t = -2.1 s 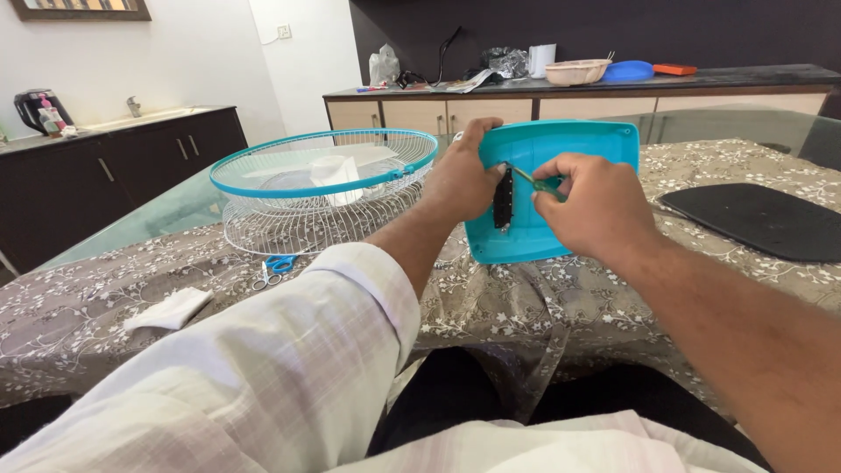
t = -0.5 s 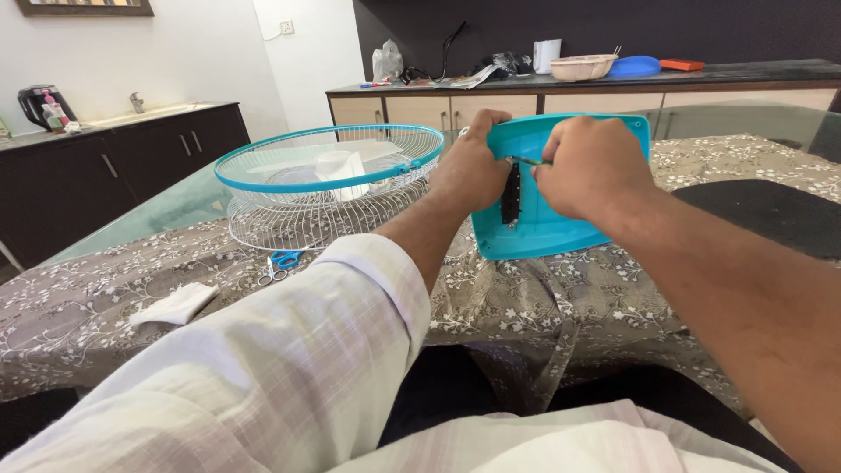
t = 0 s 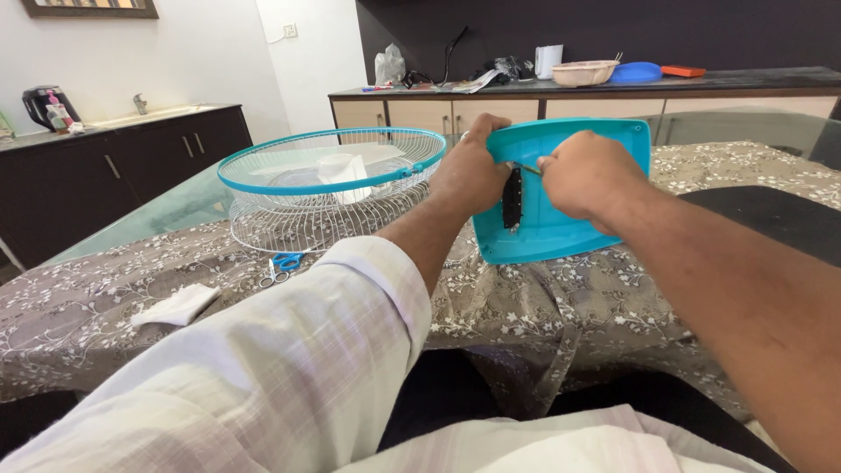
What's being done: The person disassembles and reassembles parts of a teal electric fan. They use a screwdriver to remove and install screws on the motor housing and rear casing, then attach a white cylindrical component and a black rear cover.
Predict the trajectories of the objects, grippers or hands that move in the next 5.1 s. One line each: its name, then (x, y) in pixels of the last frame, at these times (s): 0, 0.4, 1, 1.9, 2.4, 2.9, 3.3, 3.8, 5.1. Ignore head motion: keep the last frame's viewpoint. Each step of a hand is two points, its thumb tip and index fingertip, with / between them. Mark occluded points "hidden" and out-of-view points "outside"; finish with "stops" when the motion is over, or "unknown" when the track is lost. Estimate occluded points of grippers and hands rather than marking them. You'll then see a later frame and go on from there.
green-handled screwdriver: (532, 169) (537, 167) (551, 252) (548, 262) (516, 271) (499, 265) (372, 241) (379, 271) (387, 271)
white cylindrical capacitor with wires: hidden hidden hidden (365, 262) (365, 262) (365, 262) (365, 262) (365, 262) (397, 239)
left hand: (504, 170)/(502, 127) (509, 178)/(500, 122) (529, 170)/(537, 151) (487, 197)/(478, 196) (410, 271)/(415, 259) (468, 279)/(486, 260) (370, 258)/(365, 240) (376, 279)/(375, 271) (387, 240)/(401, 244)
right hand: (542, 163)/(558, 185) (549, 166)/(556, 173) (556, 258)/(564, 255) (551, 265)/(558, 262) (507, 278)/(513, 269) (503, 273)/(503, 246) (591, 258)/(608, 237) (586, 272)/(598, 260) (444, 293)/(433, 257)

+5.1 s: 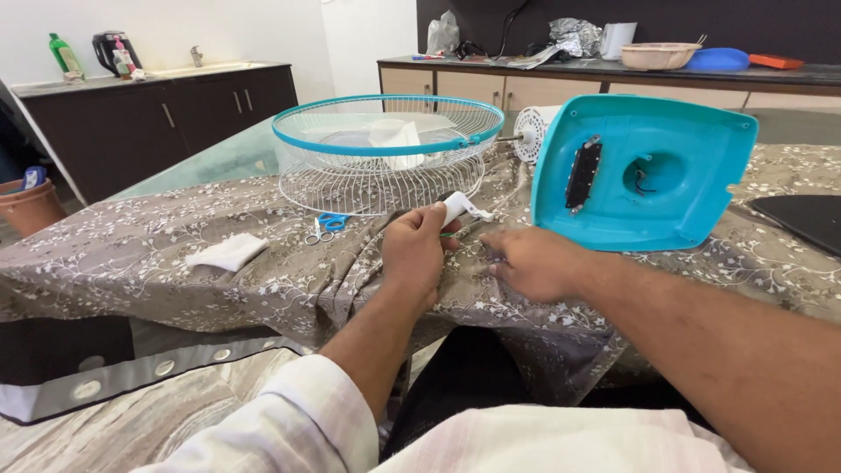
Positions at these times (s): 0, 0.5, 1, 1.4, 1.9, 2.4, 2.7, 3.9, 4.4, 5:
white cylindrical capacitor with wires: (452, 208) (448, 205) (454, 210) (457, 214) (475, 225) (553, 202) (614, 193) (651, 183) (656, 195) (660, 203)
left hand: (439, 208)/(452, 214) (438, 205)/(445, 204) (442, 210)/(450, 210) (451, 222)/(453, 210) (474, 232)/(467, 214) (555, 219)/(547, 188) (607, 190)/(612, 197) (639, 195)/(643, 166) (651, 202)/(639, 176) (655, 212)/(647, 187)
right hand: (491, 269)/(482, 232) (525, 251)/(513, 232) (513, 266)/(505, 259) (512, 260)/(515, 254) (625, 235)/(623, 237) (655, 243)/(644, 246) (681, 236)/(669, 238) (687, 231)/(684, 229) (696, 205)/(690, 196) (682, 199)/(683, 194)

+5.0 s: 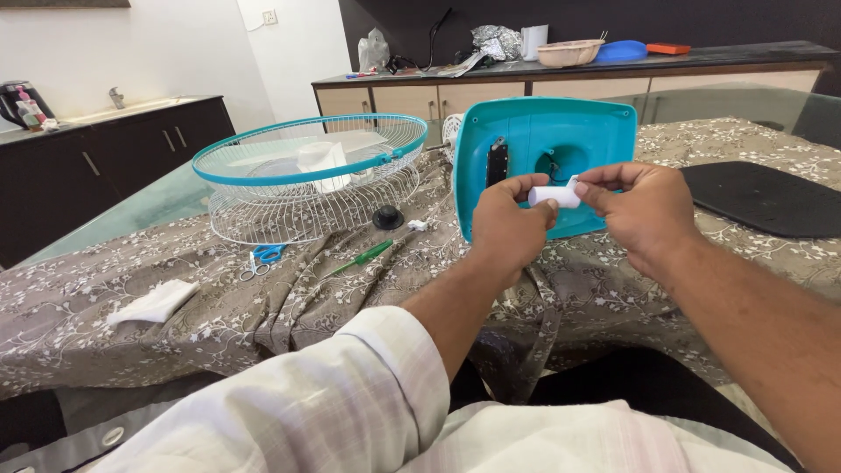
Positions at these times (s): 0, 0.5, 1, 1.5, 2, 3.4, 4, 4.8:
green-handled screwdriver: (363, 258) (363, 258) (363, 258) (374, 254) (331, 191) (495, 167) (524, 161) (531, 175)
white cylindrical capacitor with wires: (555, 197) (545, 215) (537, 238) (547, 241) (551, 188) (537, 175) (546, 171) (549, 173)
left hand: (555, 205)/(547, 182) (543, 224)/(538, 203) (531, 239)/(513, 212) (370, 251)/(362, 250) (328, 197)/(343, 208) (511, 169)/(525, 190) (526, 149)/(546, 152) (525, 149)/(546, 160)
right hand: (578, 190)/(579, 185) (563, 204)/(562, 206) (555, 227)/(554, 231) (567, 230)/(564, 233) (566, 171)/(567, 169) (552, 160)/(552, 161) (559, 157)/(561, 160) (577, 155)/(576, 162)

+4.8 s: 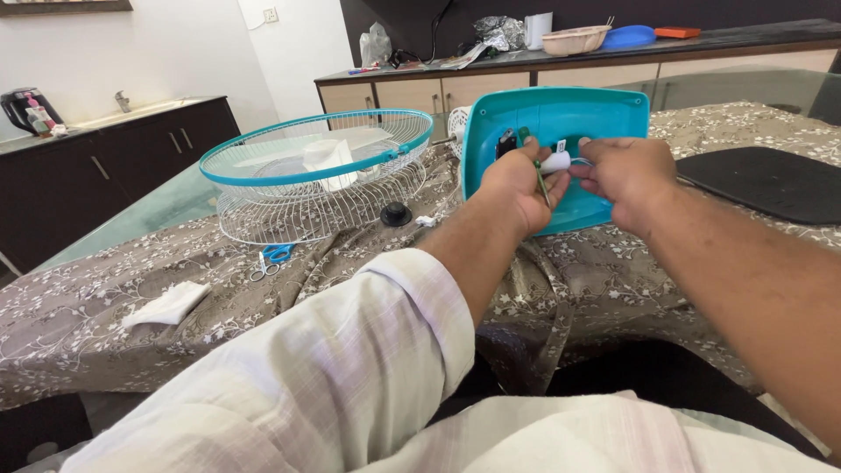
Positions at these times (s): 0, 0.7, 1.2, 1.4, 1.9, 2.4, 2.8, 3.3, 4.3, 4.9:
green-handled screwdriver: (536, 166) (544, 170) (553, 176) (550, 180) (538, 200) (541, 205) (557, 216) (634, 182) (619, 149) (607, 164)
white cylindrical capacitor with wires: (555, 163) (559, 169) (571, 199) (570, 202) (556, 220) (553, 232) (539, 229) (549, 223) (559, 168) (557, 170)
left hand: (530, 140)/(552, 151) (539, 146)/(562, 155) (561, 181)/(571, 190) (560, 187)/(571, 197) (555, 201)/(561, 204) (558, 211)/(557, 218) (577, 223)/(567, 220) (544, 214)/(547, 197) (568, 164)/(550, 171) (568, 164)/(552, 171)
right hand: (583, 144)/(582, 151) (574, 161)/(590, 144) (575, 181)/(572, 185) (582, 188)/(578, 197) (561, 209)/(568, 220) (574, 185)/(572, 207) (556, 183)/(557, 196) (670, 182)/(656, 187) (629, 160)/(623, 147) (617, 164)/(608, 166)

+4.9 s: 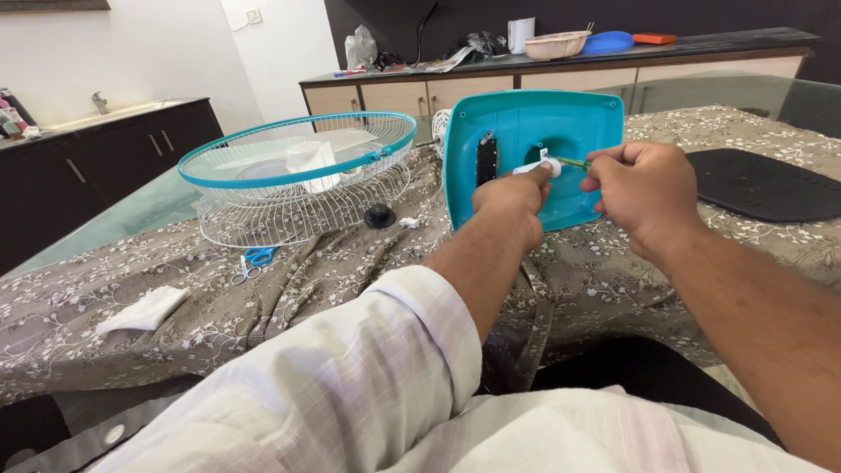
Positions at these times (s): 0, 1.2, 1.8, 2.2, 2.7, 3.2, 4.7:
green-handled screwdriver: (583, 164) (576, 162) (577, 162) (574, 161) (578, 168) (570, 162) (570, 151)
right hand: (594, 164)/(586, 166) (581, 175)/(583, 164) (581, 174)/(580, 165) (581, 166)/(575, 169) (591, 164)/(579, 178) (572, 168)/(575, 178) (580, 158)/(581, 149)

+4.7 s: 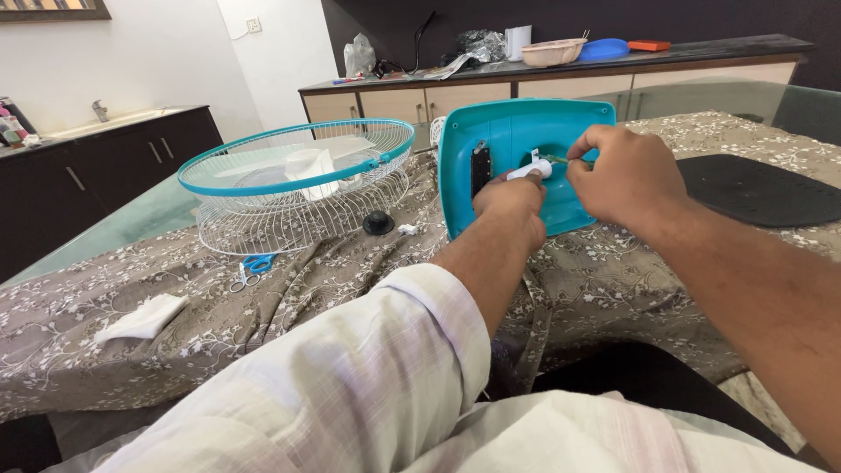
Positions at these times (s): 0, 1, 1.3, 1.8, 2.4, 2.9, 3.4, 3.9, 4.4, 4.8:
green-handled screwdriver: (565, 160) (559, 164) (564, 170) (565, 174) (563, 177) (558, 176) (556, 169) (555, 171) (643, 142) (734, 111)
left hand: (537, 173)/(522, 172) (537, 178)/(516, 175) (535, 178)/(513, 174) (523, 177)/(498, 169) (508, 178)/(492, 178) (515, 182)/(498, 177) (515, 184)/(498, 175) (512, 187)/(494, 179) (463, 201)/(460, 200) (395, 249)/(391, 246)
right hand: (575, 167)/(576, 158) (567, 165)/(578, 186) (553, 165)/(563, 174) (567, 160)/(563, 172) (551, 161)/(550, 171) (567, 164)/(553, 185) (571, 169)/(548, 179) (564, 162)/(542, 181) (732, 41)/(761, 14) (702, 99)/(733, 75)

